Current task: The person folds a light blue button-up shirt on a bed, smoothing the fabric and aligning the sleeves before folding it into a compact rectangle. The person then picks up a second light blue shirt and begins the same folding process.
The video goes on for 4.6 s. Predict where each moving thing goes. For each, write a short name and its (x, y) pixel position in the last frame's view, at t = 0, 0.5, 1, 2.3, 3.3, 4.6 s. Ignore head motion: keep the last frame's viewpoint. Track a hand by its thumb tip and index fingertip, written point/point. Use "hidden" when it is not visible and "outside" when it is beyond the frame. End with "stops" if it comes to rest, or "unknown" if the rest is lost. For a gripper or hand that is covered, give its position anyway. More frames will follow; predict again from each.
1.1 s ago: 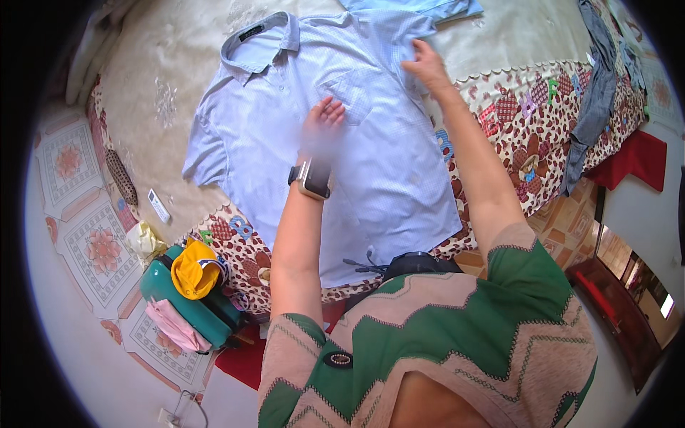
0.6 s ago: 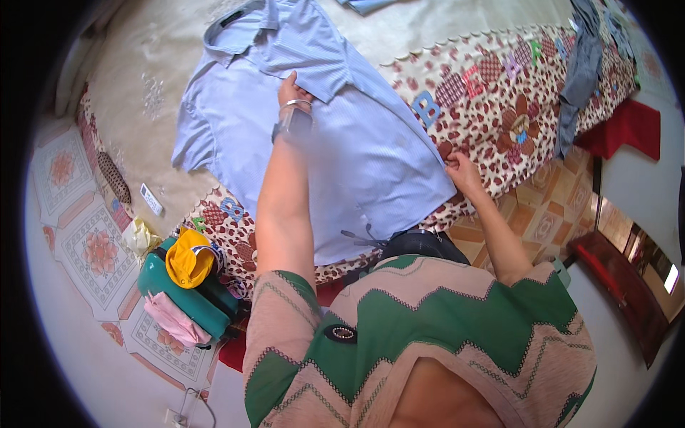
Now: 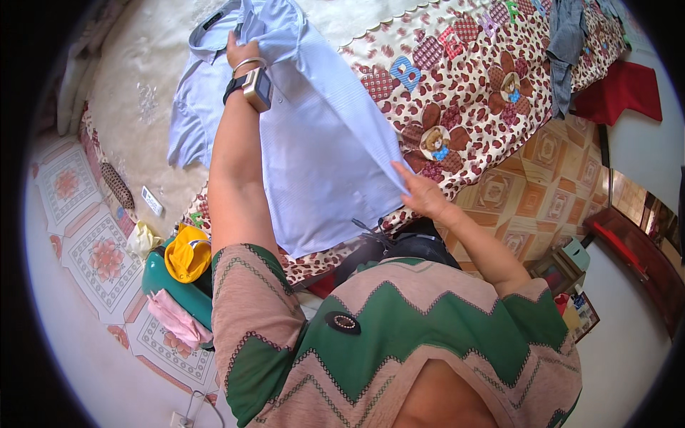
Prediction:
light blue striped button-up shirt: (300, 128) (282, 124) (273, 111) (311, 114) (283, 99) (298, 104)
left hand: (253, 41)/(229, 31) (266, 217)/(260, 210) (313, 245)/(303, 245) (337, 226)/(328, 220) (350, 236)/(346, 236) (345, 233)/(341, 237)
right hand: (407, 195)/(397, 162) (371, 176)/(366, 170) (196, 156)/(193, 151) (397, 82)/(395, 75) (213, 56)/(215, 52) (318, 81)/(322, 74)

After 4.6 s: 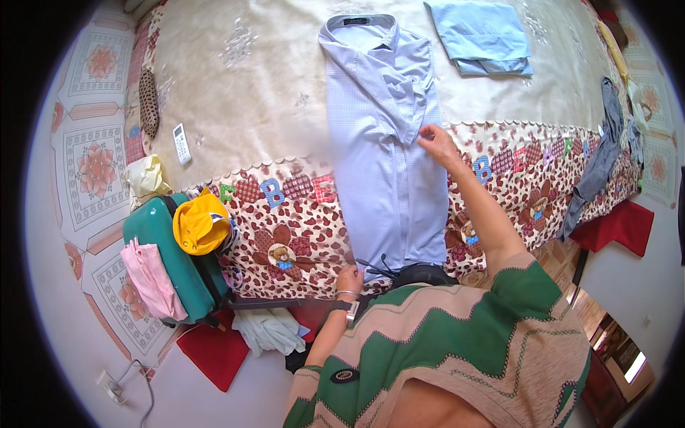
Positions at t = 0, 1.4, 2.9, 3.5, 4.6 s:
light blue striped button-up shirt: (385, 144) (386, 134) (387, 175) (389, 143) (391, 177)
left hand: (362, 271)/(356, 273) (333, 49)/(335, 33) (360, 275)/(360, 280) (319, 177)/(326, 177) (354, 268)/(355, 268)
right hand: (419, 139)/(422, 134) (421, 87)/(420, 76) (445, 261)/(442, 261) (449, 150)/(440, 152) (451, 243)/(446, 243)

